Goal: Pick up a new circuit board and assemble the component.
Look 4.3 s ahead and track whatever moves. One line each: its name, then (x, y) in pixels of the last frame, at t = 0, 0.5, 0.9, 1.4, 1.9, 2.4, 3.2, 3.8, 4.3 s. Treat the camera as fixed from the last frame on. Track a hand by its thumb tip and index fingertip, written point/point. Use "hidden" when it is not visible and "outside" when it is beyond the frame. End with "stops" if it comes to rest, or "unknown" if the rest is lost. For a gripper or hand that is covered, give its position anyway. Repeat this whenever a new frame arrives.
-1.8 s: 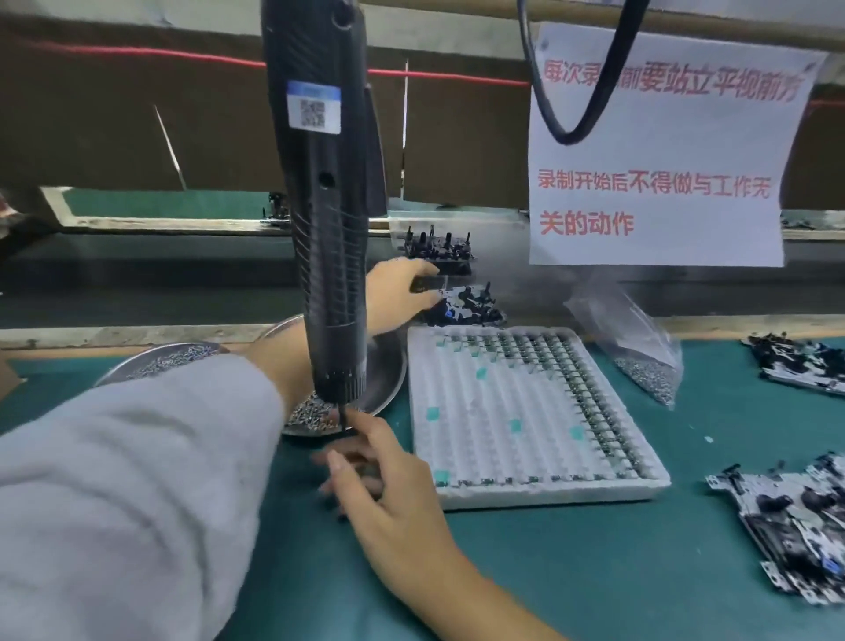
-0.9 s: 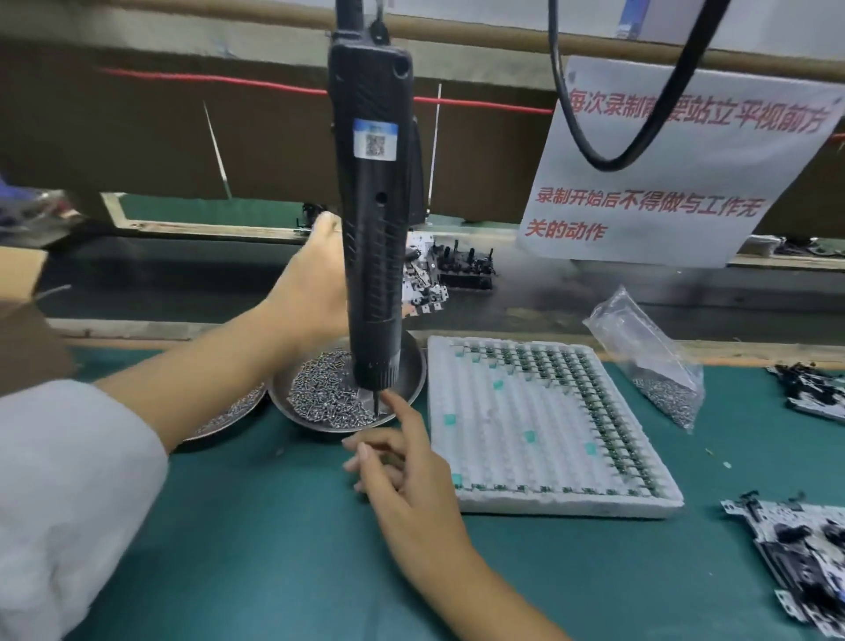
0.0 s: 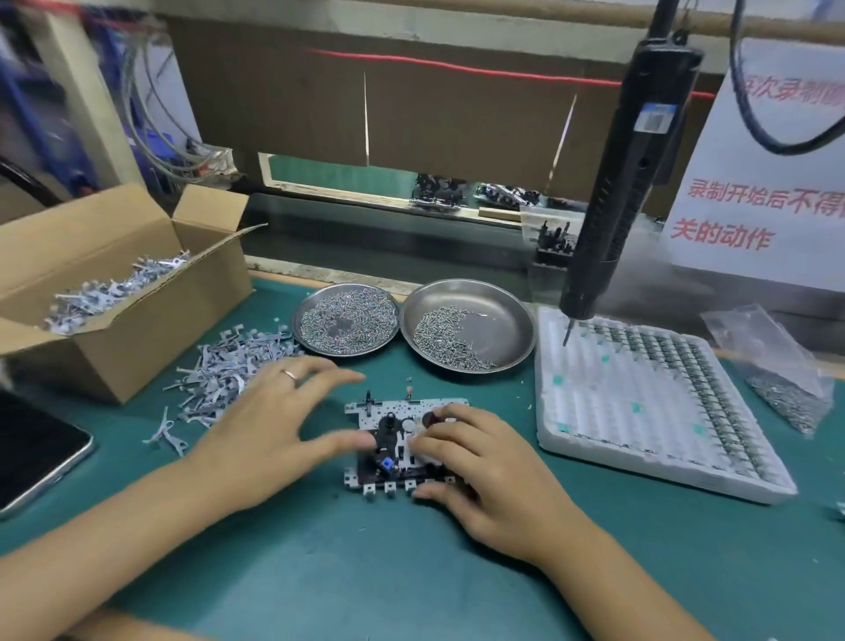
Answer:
flat silver metal lever: hidden hidden hidden (262, 358) (282, 353) (417, 401) (428, 412) (417, 435) (417, 437)
left hand: (373, 444)/(373, 379) (286, 368)/(281, 378) (262, 364)/(273, 357) (284, 358)/(268, 363) (292, 351)/(288, 355) (413, 396)/(417, 391) (422, 415)/(426, 399) (416, 443)/(416, 430) (421, 446)/(424, 418)
right hand: (413, 478)/(414, 440) (421, 455)/(418, 415) (445, 425)/(435, 405) (443, 430)/(432, 416) (446, 429)/(433, 417) (437, 419)/(433, 376) (438, 415)/(436, 400) (439, 439)/(422, 430) (440, 439)/(423, 432)

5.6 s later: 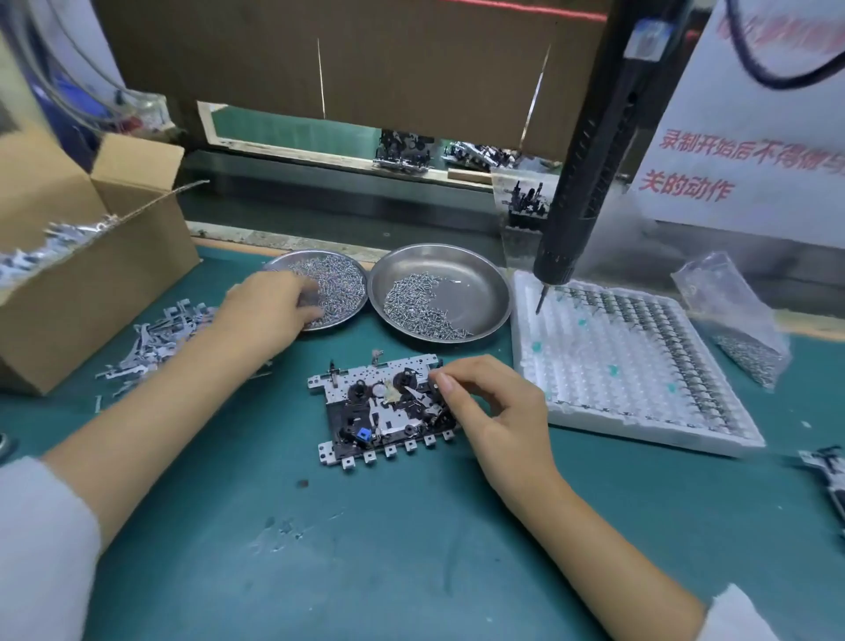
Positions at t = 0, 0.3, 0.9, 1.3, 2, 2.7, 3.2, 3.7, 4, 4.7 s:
tiny silver screw: hidden (325, 307) (332, 287) (358, 299) (385, 315) (414, 338) (419, 344) stops
tiny metal spring: hidden hidden hidden hidden (449, 307) (428, 332) (429, 336) (428, 338) (429, 337) (423, 333)
left hand: (320, 304)/(316, 287) (319, 293)/(321, 293) (330, 292)/(337, 281) (349, 307)/(355, 288) (382, 324)/(381, 306) (417, 347)/(409, 319) (418, 351)/(412, 322) (420, 352)/(414, 323) (423, 351)/(412, 318) (427, 348)/(418, 321)
right hand: (437, 380)/(429, 383) (436, 380)/(428, 384) (439, 379)/(428, 374) (447, 310)/(432, 290) (455, 308)/(446, 297) (432, 336)/(441, 312) (427, 341)/(428, 325) (426, 345)/(429, 331) (430, 342)/(426, 333) (424, 338)/(417, 333)

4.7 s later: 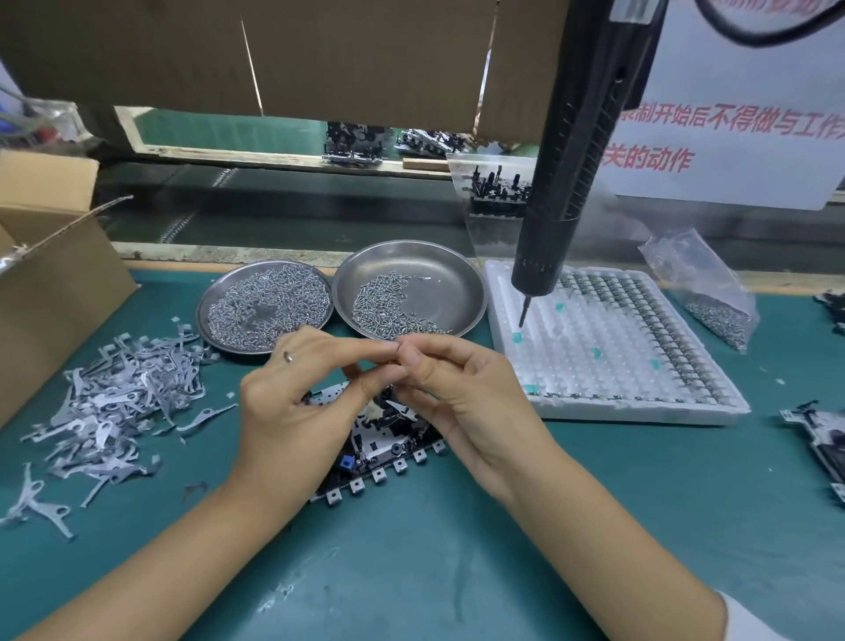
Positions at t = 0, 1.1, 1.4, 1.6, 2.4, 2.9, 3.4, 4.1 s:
tiny silver screw: (400, 359) (394, 353) (379, 338) (377, 341) (399, 357) (406, 368) (412, 370) hidden
small green and silver component: hidden hidden hidden (680, 367) (413, 349) (410, 360) (413, 366) (388, 412)
left hand: (406, 364)/(392, 336) (389, 364)/(399, 345) (377, 346)/(382, 333) (376, 350)/(379, 333) (400, 370)/(399, 344) (407, 375)/(407, 349) (414, 377)/(416, 359) (379, 407)/(385, 362)
right hand: (401, 355)/(393, 349) (428, 360)/(426, 356) (691, 363)/(659, 353) (707, 380)/(666, 368) (419, 361)/(409, 339) (412, 372)/(409, 346) (413, 374)/(410, 351) (393, 423)/(380, 406)

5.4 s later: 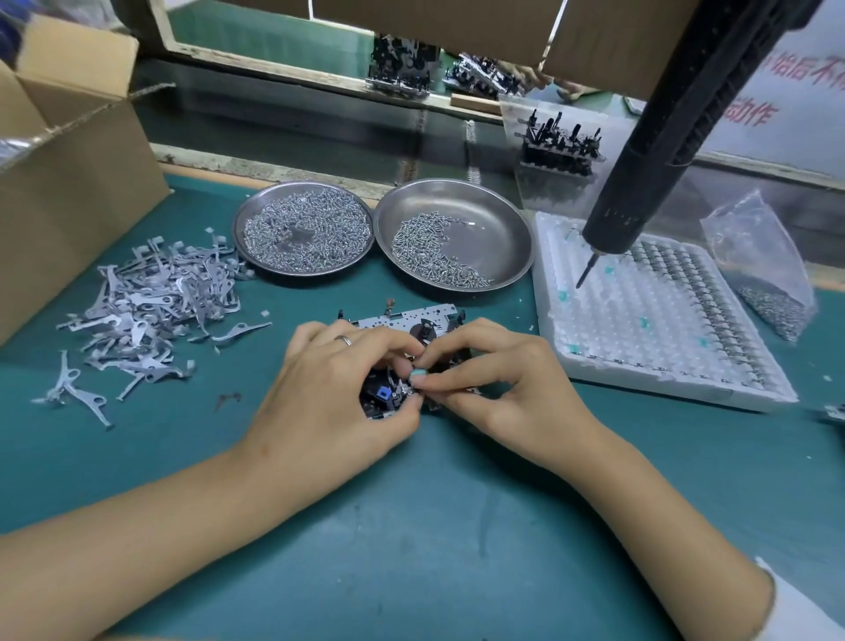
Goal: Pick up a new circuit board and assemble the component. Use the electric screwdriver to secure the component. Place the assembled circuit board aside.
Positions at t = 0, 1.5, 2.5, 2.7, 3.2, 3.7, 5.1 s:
black and silver mechanism board: (409, 363) (400, 358) (399, 363) (400, 364) (402, 361) (403, 363) outside
black electric screwdriver: (687, 92) (590, 103) (569, 127) (565, 124) (632, 123) (582, 111) (648, 6)
left hand: (421, 401)/(425, 356) (426, 398)/(424, 372) (425, 400)/(423, 376) (423, 402)/(419, 381) (428, 398)/(426, 375) (428, 398)/(427, 370) (317, 252)/(335, 261)
right hand: (428, 387)/(414, 376) (459, 175)/(501, 181) (442, 190)/(491, 187) (442, 196)/(483, 194) (505, 170)/(532, 163) (479, 192)/(516, 165) (783, 515)/(788, 493)

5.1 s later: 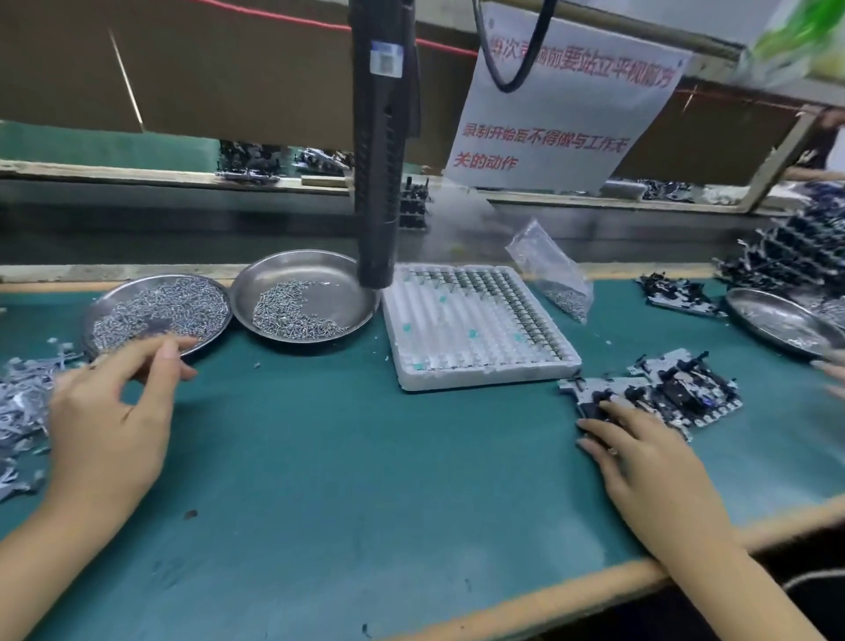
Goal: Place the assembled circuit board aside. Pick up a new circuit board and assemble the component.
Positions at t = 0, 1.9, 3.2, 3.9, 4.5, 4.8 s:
black and silver mechanism board: (623, 404) (605, 366) stops
black and silver mechanism board: hidden (330, 161) (256, 407) stops
black electric screwdriver: (382, 126) (389, 119) (372, 151) stops
flat silver metal lever: hidden hidden (239, 403) (272, 402) (269, 416) (269, 415)
left hand: (160, 337)/(186, 341) (331, 177)/(328, 159) (233, 395)/(237, 395) (265, 396)/(272, 413) (275, 406)/(262, 420) (271, 412)/(262, 422)
right hand: (593, 450)/(591, 432) (342, 341)/(377, 272) (298, 382)/(284, 350) (297, 392)/(280, 384) (294, 417)/(274, 401) (294, 414)/(284, 406)

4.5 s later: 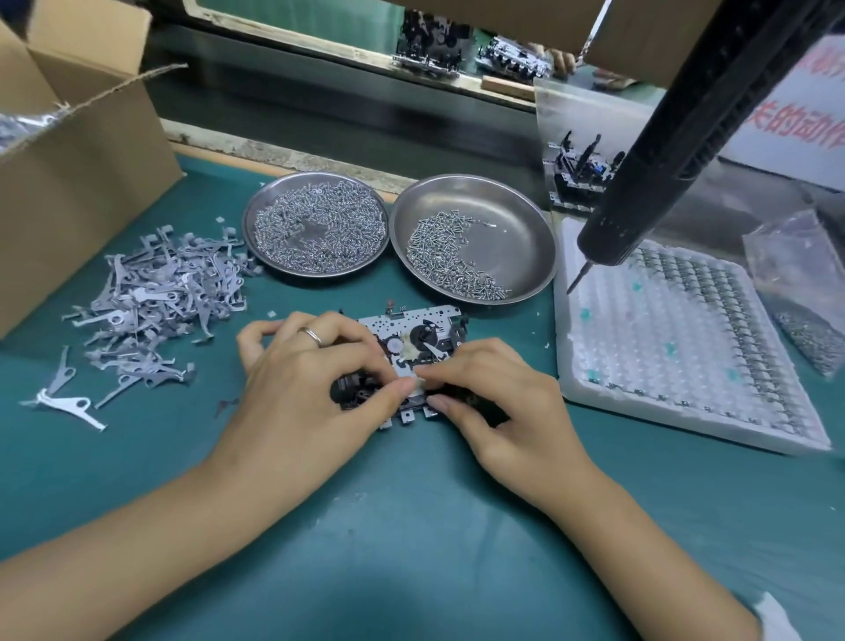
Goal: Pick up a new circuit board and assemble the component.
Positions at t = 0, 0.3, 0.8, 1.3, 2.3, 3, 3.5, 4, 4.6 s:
tiny silver screw: hidden hidden hidden hidden hidden (414, 271) (454, 291) (473, 318) (473, 322)
tiny metal spring: hidden hidden hidden hidden hidden (466, 271) (465, 288) (483, 311) (477, 315)
left hand: (428, 385)/(406, 391) (420, 388)/(408, 396) (422, 386)/(416, 387) (377, 289)/(385, 269) (334, 229)/(325, 249) (417, 279)/(419, 269) (461, 301)/(454, 282) (485, 325)/(475, 275) (484, 329)/(476, 296)
right hand: (435, 390)/(420, 367) (436, 388)/(426, 373) (443, 378)/(432, 373) (488, 338)/(471, 341) (479, 331)/(465, 322) (470, 268)/(463, 270) (461, 305)/(467, 284) (488, 310)/(471, 321) (479, 312)/(449, 334)

